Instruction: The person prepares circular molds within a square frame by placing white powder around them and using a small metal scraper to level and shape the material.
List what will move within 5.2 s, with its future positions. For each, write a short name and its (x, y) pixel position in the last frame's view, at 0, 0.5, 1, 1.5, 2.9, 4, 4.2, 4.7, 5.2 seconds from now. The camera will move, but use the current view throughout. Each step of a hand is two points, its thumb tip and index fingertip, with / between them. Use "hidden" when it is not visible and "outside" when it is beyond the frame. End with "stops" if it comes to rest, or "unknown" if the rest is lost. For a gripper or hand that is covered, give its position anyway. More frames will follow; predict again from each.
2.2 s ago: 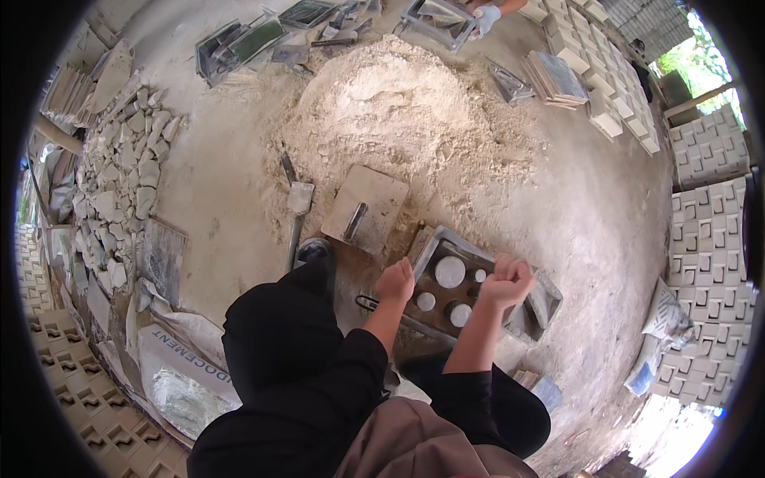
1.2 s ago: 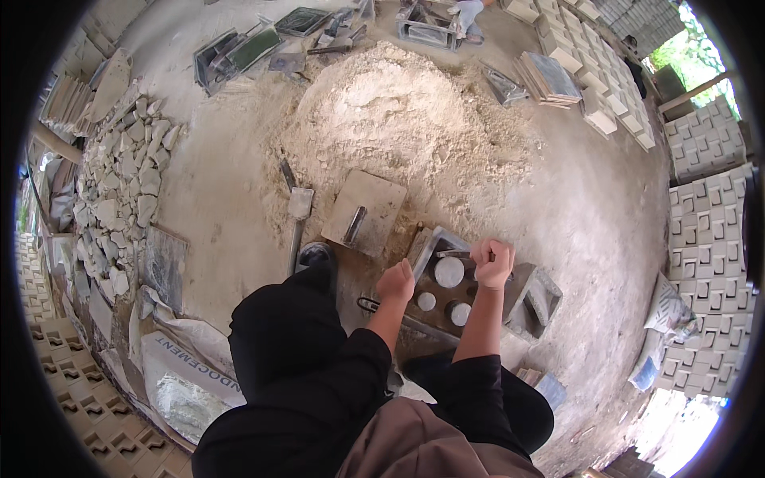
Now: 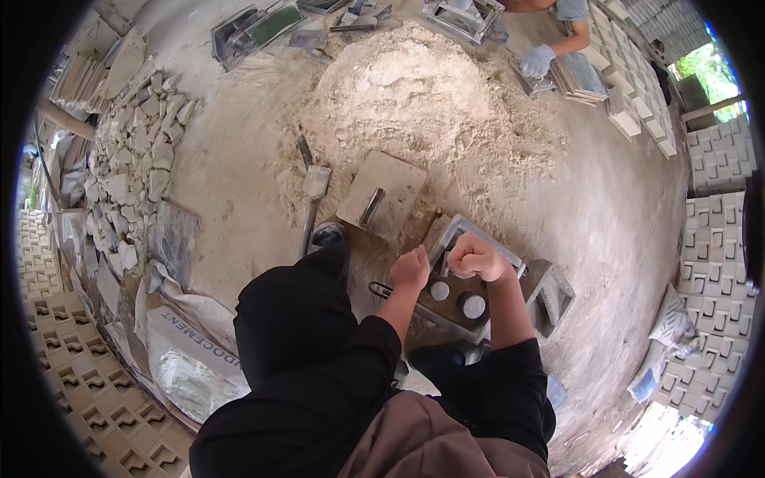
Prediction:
small metal tamping hammer: (447, 259) (442, 267) (455, 275) (438, 266) (453, 276) (460, 282) (471, 286) (483, 286) (498, 297)
right hand: (467, 269)/(478, 270) (459, 267)/(469, 274) (479, 277)/(486, 285) (454, 255)/(467, 268) (492, 271)/(476, 290) (513, 263)/(493, 289) (524, 263)/(503, 288) (530, 285)/(513, 306) (541, 301)/(519, 315)

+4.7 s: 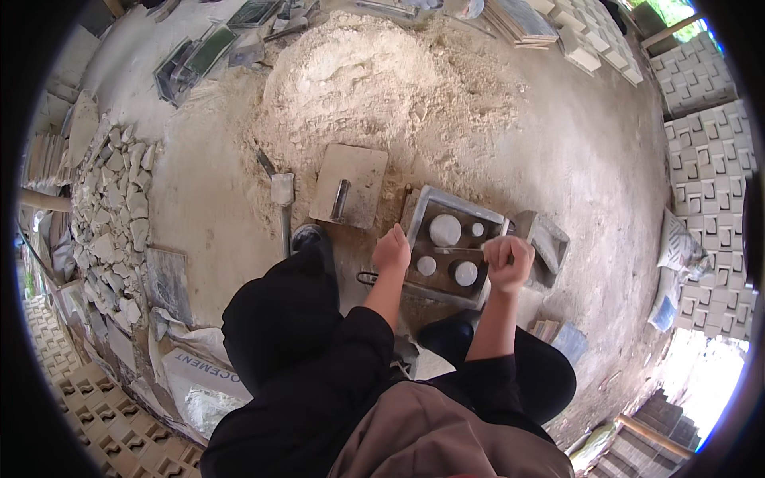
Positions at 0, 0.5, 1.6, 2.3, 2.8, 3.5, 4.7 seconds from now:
small metal tamping hammer: (466, 250) (485, 258) (503, 249) (495, 233) (485, 220) (485, 216) (486, 240)
left hand: (398, 222)/(398, 232) (394, 219)/(393, 227) (384, 238)/(382, 251) (385, 242)/(383, 251) (392, 243)/(391, 253) stops
right hand: (514, 238)/(503, 263) (531, 252)/(512, 271) (535, 249)/(514, 268) (528, 233)/(510, 251) (520, 211)/(510, 234) (521, 210)/(517, 228) (524, 235)/(512, 255)

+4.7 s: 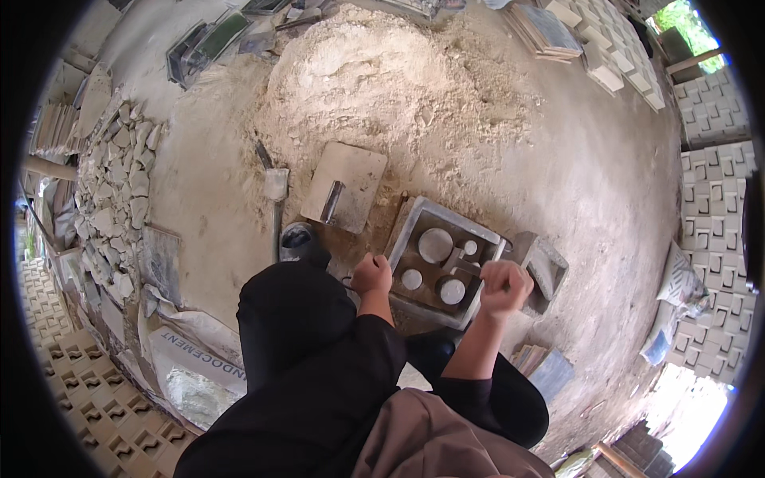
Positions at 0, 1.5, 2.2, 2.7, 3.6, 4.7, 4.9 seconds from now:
small metal tamping hammer: (470, 266) (489, 274) (526, 256) (492, 236) (481, 238) (472, 237) (467, 235)
right hand: (511, 266)/(497, 285) (540, 281)/(517, 294) (602, 268)/(575, 284) (551, 214)/(530, 237) (534, 234)/(509, 249) (505, 243)/(495, 261) (505, 240)/(492, 258)

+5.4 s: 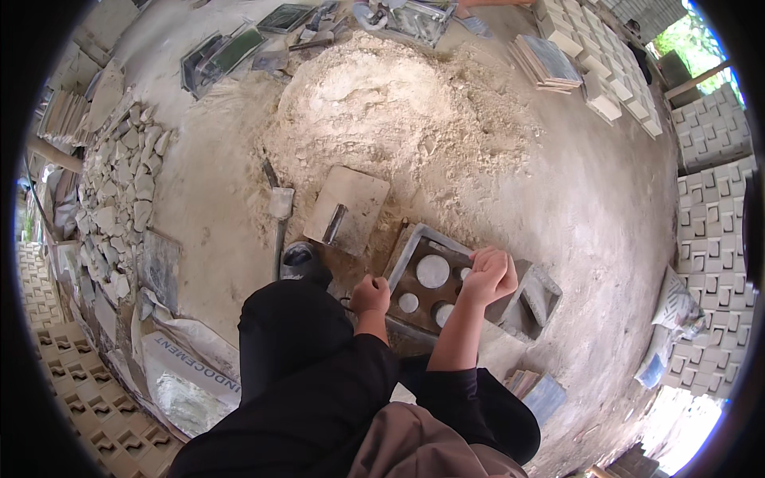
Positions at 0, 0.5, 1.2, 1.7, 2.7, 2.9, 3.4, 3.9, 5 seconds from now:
small metal tamping hammer: (461, 253) (453, 252) (450, 254) (440, 243) (470, 258) (479, 263) (498, 271) (492, 274) (481, 255)
right hand: (496, 249)/(480, 267) (492, 257)/(480, 270) (480, 254)/(471, 261) (475, 230)/(468, 240) (515, 247)/(504, 260) (528, 268)/(512, 276) (549, 286)/(533, 294) (540, 285)/(521, 291) (530, 256)/(511, 268)

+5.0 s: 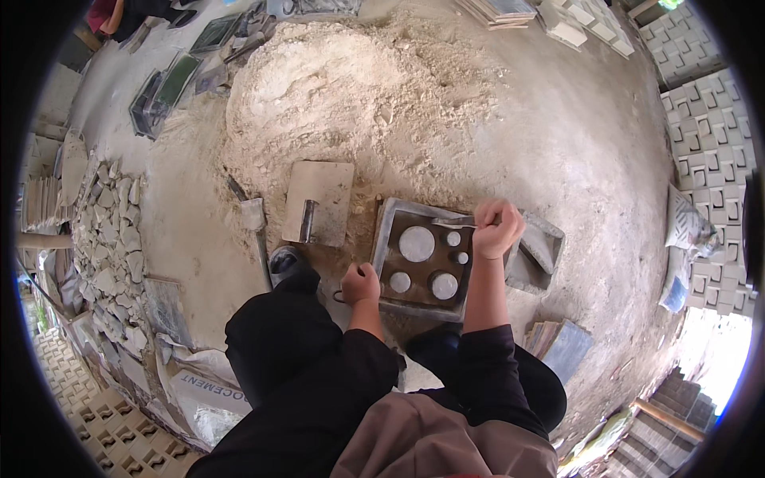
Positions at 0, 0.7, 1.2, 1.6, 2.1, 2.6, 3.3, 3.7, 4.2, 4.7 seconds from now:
small metal tamping hammer: (459, 221) (492, 240) (492, 252) (487, 240) (492, 242) (473, 242) (489, 238) (484, 247) (496, 237) (495, 242)
right hand: (513, 210)/(495, 228) (549, 235)/(533, 253) (552, 234)/(533, 258) (548, 225)/(524, 242) (552, 230)/(524, 240) (493, 221)/(493, 240) (522, 221)/(519, 240) (504, 224)/(500, 243) (523, 216)/(519, 236) (520, 228)/(518, 248)

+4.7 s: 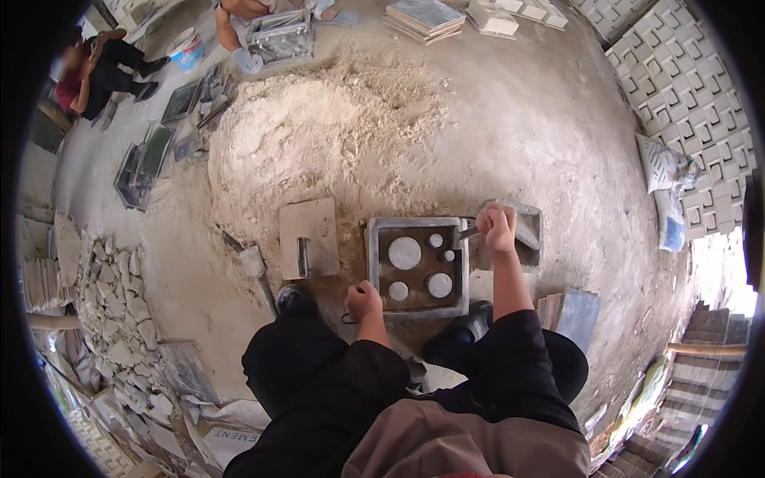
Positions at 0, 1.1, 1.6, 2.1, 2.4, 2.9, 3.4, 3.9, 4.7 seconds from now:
small metal tamping hammer: (470, 232) (469, 279) (466, 305) (460, 293) (460, 279) (466, 260) (464, 243) (462, 232) (461, 230)
right hand: (489, 213)/(491, 231) (492, 272)/(494, 286) (484, 302)/(484, 314) (475, 286)/(475, 299) (474, 268)/(475, 279) (483, 240)/(484, 254) (486, 216)/(490, 233) (473, 205)/(471, 221) (482, 203)/(482, 221)

